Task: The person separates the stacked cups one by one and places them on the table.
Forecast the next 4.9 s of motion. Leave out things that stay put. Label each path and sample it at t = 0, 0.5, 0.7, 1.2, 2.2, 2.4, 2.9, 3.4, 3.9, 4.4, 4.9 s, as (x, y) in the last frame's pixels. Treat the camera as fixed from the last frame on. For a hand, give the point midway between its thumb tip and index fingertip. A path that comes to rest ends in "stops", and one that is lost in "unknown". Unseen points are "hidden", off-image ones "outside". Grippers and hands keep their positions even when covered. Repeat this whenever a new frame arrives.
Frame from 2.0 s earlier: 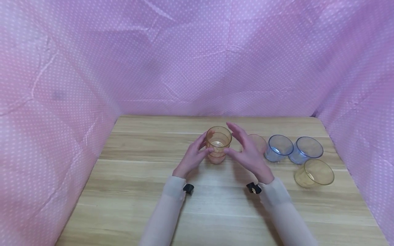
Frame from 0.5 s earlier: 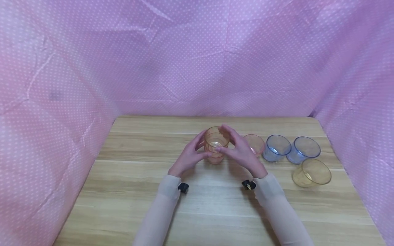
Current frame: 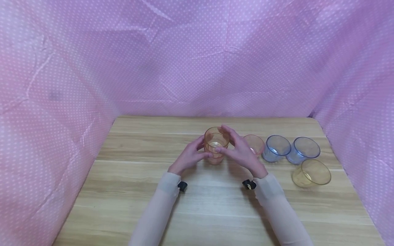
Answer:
translucent yellow plastic cup: (216, 141) (216, 140) (216, 140) (217, 141) (217, 140) (217, 140) (217, 140) (216, 140) (218, 138) (219, 136) (222, 134)

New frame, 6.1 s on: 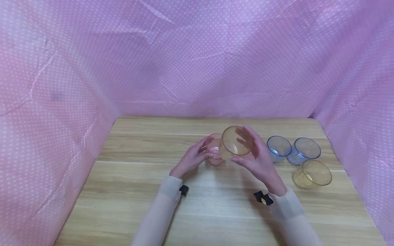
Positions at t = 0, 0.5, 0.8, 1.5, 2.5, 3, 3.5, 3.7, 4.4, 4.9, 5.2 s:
translucent yellow plastic cup: (236, 143) (245, 148) (250, 151) (261, 157) (271, 167) (276, 169) (280, 171) (281, 171) (283, 173) stops
right hand: (237, 143) (246, 150) (251, 152) (262, 159) (271, 166) (276, 168) (280, 170) (281, 171) (285, 172) stops

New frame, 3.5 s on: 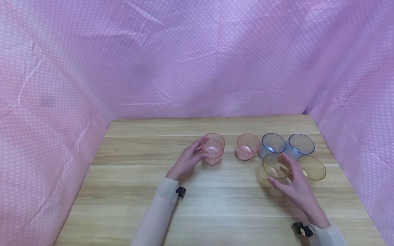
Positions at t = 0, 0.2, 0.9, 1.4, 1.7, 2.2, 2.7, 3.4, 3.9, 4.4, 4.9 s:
right hand: (275, 168) (276, 169) (280, 170) (280, 170) (281, 170) (282, 167) (281, 159) (246, 153) (224, 147) (215, 143) (213, 144)

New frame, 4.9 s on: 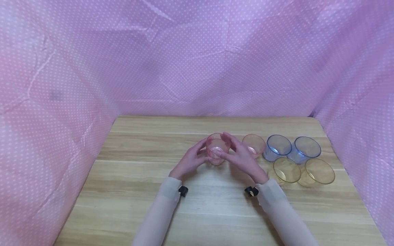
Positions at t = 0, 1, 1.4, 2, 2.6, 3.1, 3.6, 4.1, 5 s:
translucent pink plastic cup: (217, 147) (217, 147) (218, 147) (217, 147) (218, 146) (219, 145) (220, 143) (224, 141) (232, 143)
right hand: (219, 143) (216, 145) (216, 146) (216, 146) (217, 145) (218, 144) (219, 143) (225, 141) (233, 144)

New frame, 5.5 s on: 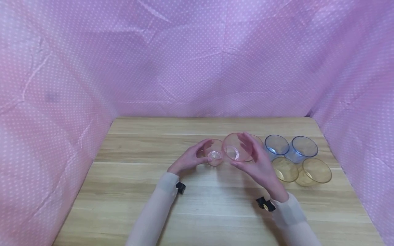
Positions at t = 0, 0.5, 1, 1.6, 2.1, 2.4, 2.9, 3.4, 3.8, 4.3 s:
translucent pink plastic cup: (237, 148) (243, 153) (249, 158) (253, 166) (251, 170) (249, 171) (251, 173) (254, 172) stops
right hand: (238, 149) (243, 154) (248, 159) (253, 166) (251, 169) (248, 168) (251, 171) (255, 172) (255, 169) (257, 166)

